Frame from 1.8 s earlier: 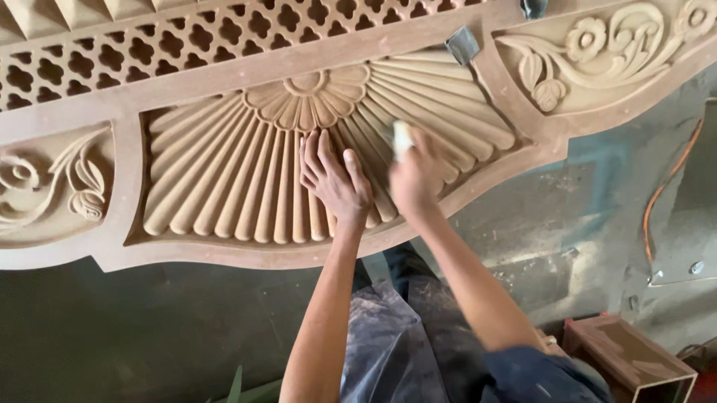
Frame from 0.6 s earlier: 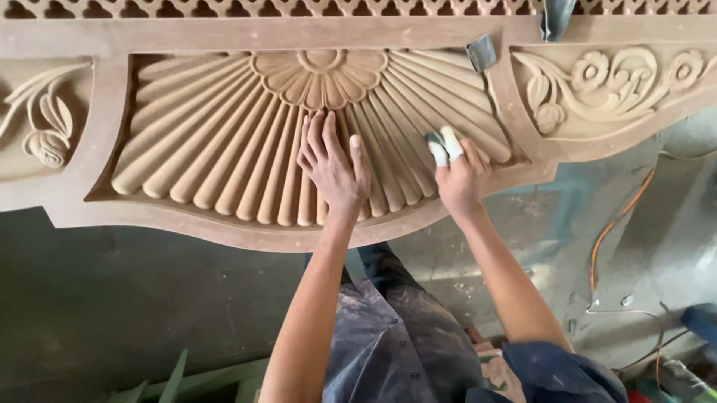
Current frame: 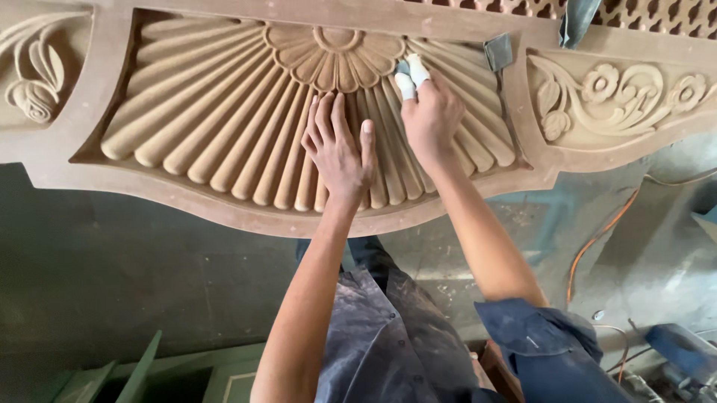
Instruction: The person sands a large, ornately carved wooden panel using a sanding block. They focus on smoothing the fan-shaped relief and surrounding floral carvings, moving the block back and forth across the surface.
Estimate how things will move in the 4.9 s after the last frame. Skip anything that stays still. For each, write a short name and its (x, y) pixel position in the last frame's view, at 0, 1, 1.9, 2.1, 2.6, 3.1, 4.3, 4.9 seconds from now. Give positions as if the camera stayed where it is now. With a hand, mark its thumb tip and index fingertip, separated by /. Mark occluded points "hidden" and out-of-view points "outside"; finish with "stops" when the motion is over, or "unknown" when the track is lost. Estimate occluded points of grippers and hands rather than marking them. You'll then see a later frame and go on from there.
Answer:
dark gray sandpaper piece: (403, 69) (452, 146) (454, 137) (421, 92) (426, 85) (460, 146) (464, 156) (458, 143)
left hand: (368, 125)/(338, 100) (373, 129)/(339, 102) (374, 131)/(340, 103) (376, 127)/(340, 100) (380, 128)/(342, 100) (383, 126)/(355, 92) (430, 136)/(439, 100) (458, 148)/(473, 149)
right hand: (420, 109)/(425, 96) (448, 143)/(478, 107) (450, 155)/(480, 110) (423, 116)/(450, 66) (430, 118)/(455, 67) (461, 169)/(496, 144) (444, 190)/(471, 168) (443, 200)/(458, 194)

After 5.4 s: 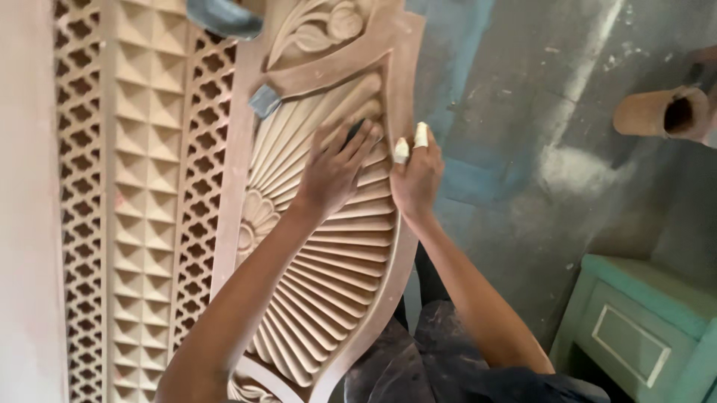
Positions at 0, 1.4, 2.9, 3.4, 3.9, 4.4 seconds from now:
dark gray sandpaper piece: (355, 132) (364, 129) (348, 162) (368, 146) (343, 157) (355, 154)
left hand: (368, 157)/(381, 124) (368, 171)/(376, 138) (364, 189)/(378, 158) (372, 192)/(384, 165) (364, 194)/(376, 164) (367, 195)/(379, 166)
right hand: (403, 141)/(421, 125) (406, 147)/(414, 130) (406, 150)/(407, 139) (410, 145)/(413, 134) stops

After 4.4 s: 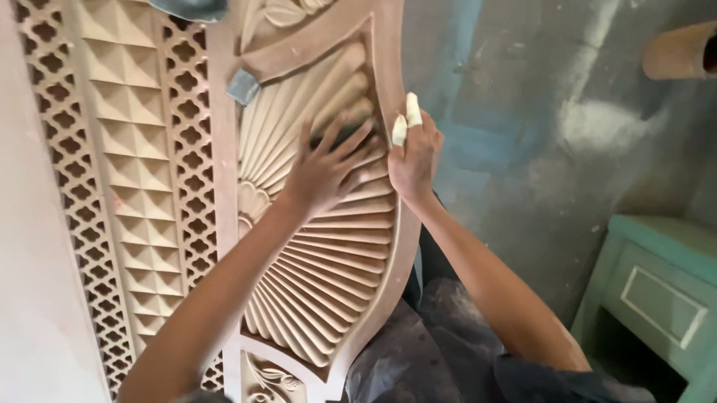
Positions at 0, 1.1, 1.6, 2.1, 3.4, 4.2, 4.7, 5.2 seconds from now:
dark gray sandpaper piece: (342, 133) (360, 130) (339, 143) (335, 154) (345, 159) (381, 130) (344, 150) (372, 130)
left hand: (359, 175)/(369, 143) (358, 146)/(353, 128) (359, 138)/(346, 131) (347, 166)/(331, 166) (362, 151)/(355, 112) (370, 149)/(367, 115) (350, 148)/(341, 109) (378, 139)/(375, 100)

